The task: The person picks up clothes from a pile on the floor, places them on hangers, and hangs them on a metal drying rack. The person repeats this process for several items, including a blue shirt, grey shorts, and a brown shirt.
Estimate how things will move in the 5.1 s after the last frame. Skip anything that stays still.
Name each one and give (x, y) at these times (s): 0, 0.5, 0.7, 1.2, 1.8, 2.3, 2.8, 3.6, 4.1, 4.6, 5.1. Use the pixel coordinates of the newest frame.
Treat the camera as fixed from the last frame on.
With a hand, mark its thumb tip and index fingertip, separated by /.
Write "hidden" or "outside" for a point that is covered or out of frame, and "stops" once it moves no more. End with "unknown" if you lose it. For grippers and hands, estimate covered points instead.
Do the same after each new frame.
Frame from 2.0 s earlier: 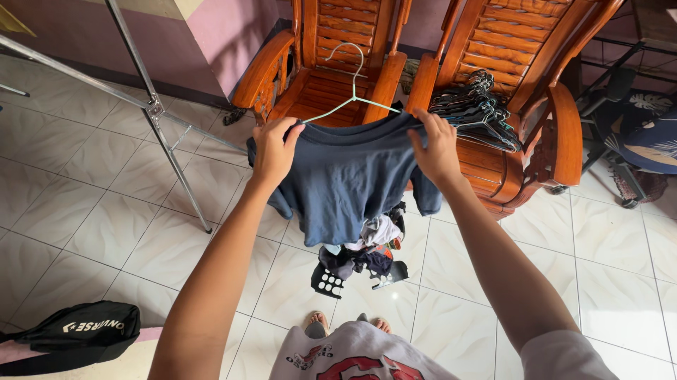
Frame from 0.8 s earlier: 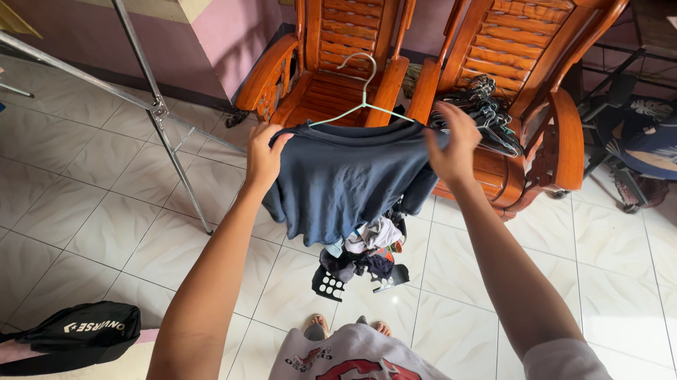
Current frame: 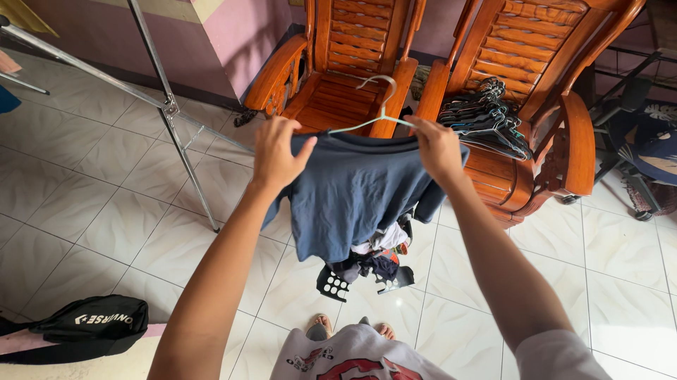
slate blue t-shirt: (351, 188) (351, 193) (343, 203) (314, 206) (176, 208) (69, 201) outside outside outside outside outside
mint green wire hanger: (383, 117) (358, 135) (352, 142) (299, 145) (129, 142) outside outside outside outside outside outside
left hand: (312, 139)/(298, 129) (322, 154)/(314, 151) (315, 160)/(309, 157) (261, 170)/(257, 167) (82, 182)/(74, 184) outside outside outside outside outside outside
right hand: (416, 128)/(408, 117) (394, 146)/(383, 136) (387, 149)/(377, 139) (334, 147)/(324, 139) (168, 131)/(156, 126) (24, 117)/(20, 112) outside outside outside outside outside

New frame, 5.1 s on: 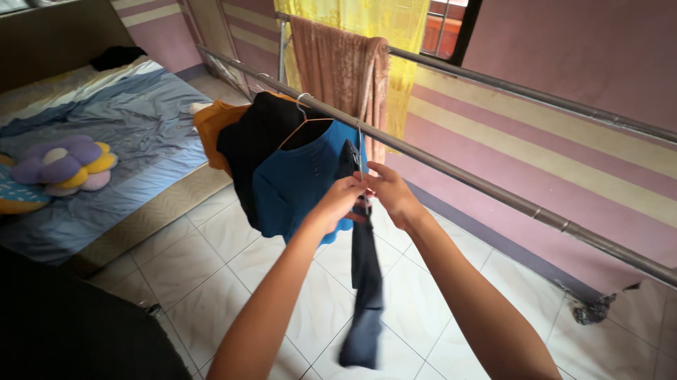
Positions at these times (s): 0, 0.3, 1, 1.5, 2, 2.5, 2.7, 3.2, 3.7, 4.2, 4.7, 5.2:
slate blue t-shirt: (366, 269) (352, 228) (314, 179) (331, 177) (327, 172) hidden hidden hidden hidden hidden hidden hidden
mint green wire hanger: (362, 177) (365, 147) (320, 127) (331, 121) (325, 121) hidden hidden hidden hidden hidden hidden hidden
left hand: (366, 182)/(371, 190) (351, 159)/(359, 163) (308, 135)/(315, 139) (336, 147)/(338, 142) (431, 214)/(436, 201) outside/(656, 377) outside outside unknown
right hand: (367, 182)/(366, 165) (385, 173)/(382, 154) (363, 154)/(360, 152) (374, 163)/(374, 158) (477, 233)/(488, 225) outside outside unknown

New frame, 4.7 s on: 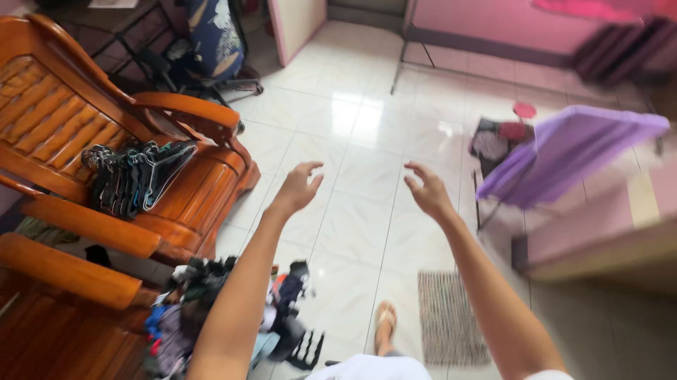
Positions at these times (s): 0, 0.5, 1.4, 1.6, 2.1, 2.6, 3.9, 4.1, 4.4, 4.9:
white wire hanger: hidden hidden hidden hidden (117, 79) (142, 137) (96, 30) (94, 24) (65, 36) (84, 121)
left hand: (322, 186)/(320, 173) (267, 111)/(260, 108) (164, 68)/(154, 71) (145, 73)/(134, 76) (122, 102)/(116, 105) (139, 149)/(134, 151) (78, 69)/(65, 70) (66, 61)/(52, 62) (59, 70)/(42, 75) (120, 164)/(103, 176)
right hand: (406, 185)/(407, 172) (323, 89)/(320, 82) (188, 28)/(179, 25) (169, 32)/(160, 30) (143, 66)/(138, 66) (159, 141)/(156, 142) (99, 23)/(90, 26) (90, 16)/(81, 18) (72, 33)/(65, 37) (73, 125)/(81, 134)

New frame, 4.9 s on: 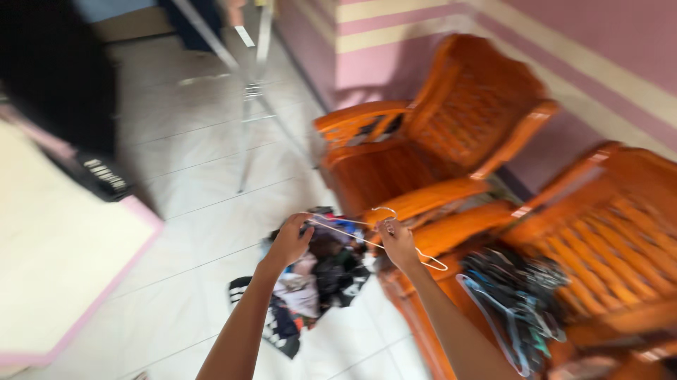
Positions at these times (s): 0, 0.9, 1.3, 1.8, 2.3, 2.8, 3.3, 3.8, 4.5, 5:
white wire hanger: (378, 232) (188, 198) (220, 149) (271, 166) (268, 199) (261, 217) (268, 237) (294, 264) (319, 273) (321, 274)
left hand: (311, 229)/(311, 216) (115, 215)/(114, 204) (169, 150)/(173, 142) (243, 147)/(250, 142) (257, 168)/(267, 164) (248, 180)/(259, 177) (253, 200)/(261, 199) (285, 232)/(291, 230) (311, 288)/(315, 291) (318, 295)/(318, 298)
right hand: (379, 225)/(380, 228) (182, 188)/(192, 189) (223, 147)/(226, 150) (279, 161)/(285, 167) (280, 201)/(287, 206) (272, 213)/(279, 220) (280, 238)/(285, 243) (300, 265)/(302, 267) (324, 275)/(326, 279) (325, 280)/(326, 284)

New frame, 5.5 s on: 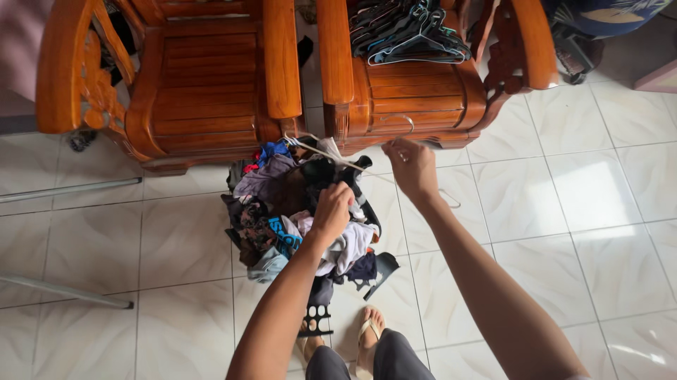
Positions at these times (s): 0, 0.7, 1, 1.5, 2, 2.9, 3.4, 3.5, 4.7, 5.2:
white wire hanger: (376, 161) (327, 92) (287, 96) (300, 86) (300, 160) (380, 96) (371, 139) (372, 133) (337, 154) (347, 133)
grey shorts with black waistband: (347, 209) (318, 179) (277, 231) (257, 217) (212, 234) (276, 229) (287, 220) (292, 217) (280, 254) (235, 269)
left hand: (346, 201)/(352, 201) (281, 126)/(281, 124) (241, 160)/(230, 169) (207, 98)/(221, 81) outside/(27, 8) (146, 201)/(137, 206) (144, 134)/(143, 142) (156, 134)/(129, 116) (246, 148)/(265, 119) (270, 155)/(258, 107)
right hand: (388, 144)/(391, 147) (341, 106)/(344, 108) (286, 148)/(290, 108) (270, 124)/(283, 103) (317, 215)/(310, 178) (403, 128)/(413, 115) (394, 128)/(403, 145) (399, 124)/(402, 149) (329, 131)/(340, 137) (340, 87)/(363, 133)

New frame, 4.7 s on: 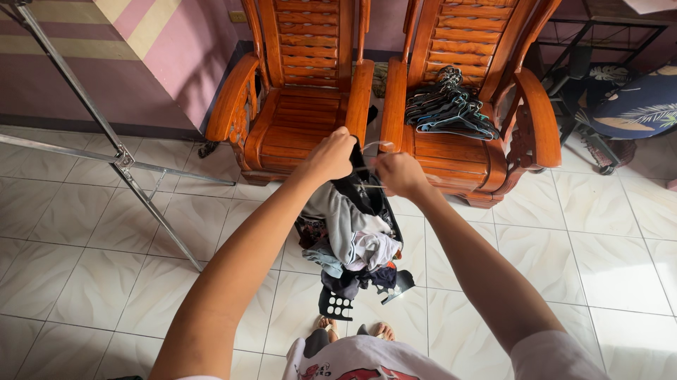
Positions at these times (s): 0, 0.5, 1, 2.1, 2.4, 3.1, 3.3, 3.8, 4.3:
white wire hanger: (376, 172) (381, 163) (387, 133) (324, 145) (331, 128) (344, 120) (353, 123) (347, 123) (348, 144)
grey shorts with black waistband: (344, 209) (324, 211) (321, 189) (326, 192) (330, 184) (340, 188) (341, 190) (342, 180) (352, 197)
left hand: (341, 162)/(350, 153) (350, 165)/(348, 148) (350, 140)/(341, 137) (292, 154)/(272, 158) (293, 133)/(284, 144) (292, 143)/(275, 143) (288, 143)/(279, 158) (283, 145)/(274, 160) (314, 170)/(308, 168)
right hand: (374, 161)/(378, 166) (381, 145)/(388, 165) (367, 184)/(362, 172) (401, 153)/(408, 146) (386, 136)/(394, 130) (393, 136)/(407, 145) (398, 139)/(407, 141) (386, 141)/(390, 137) (391, 152)/(403, 160)

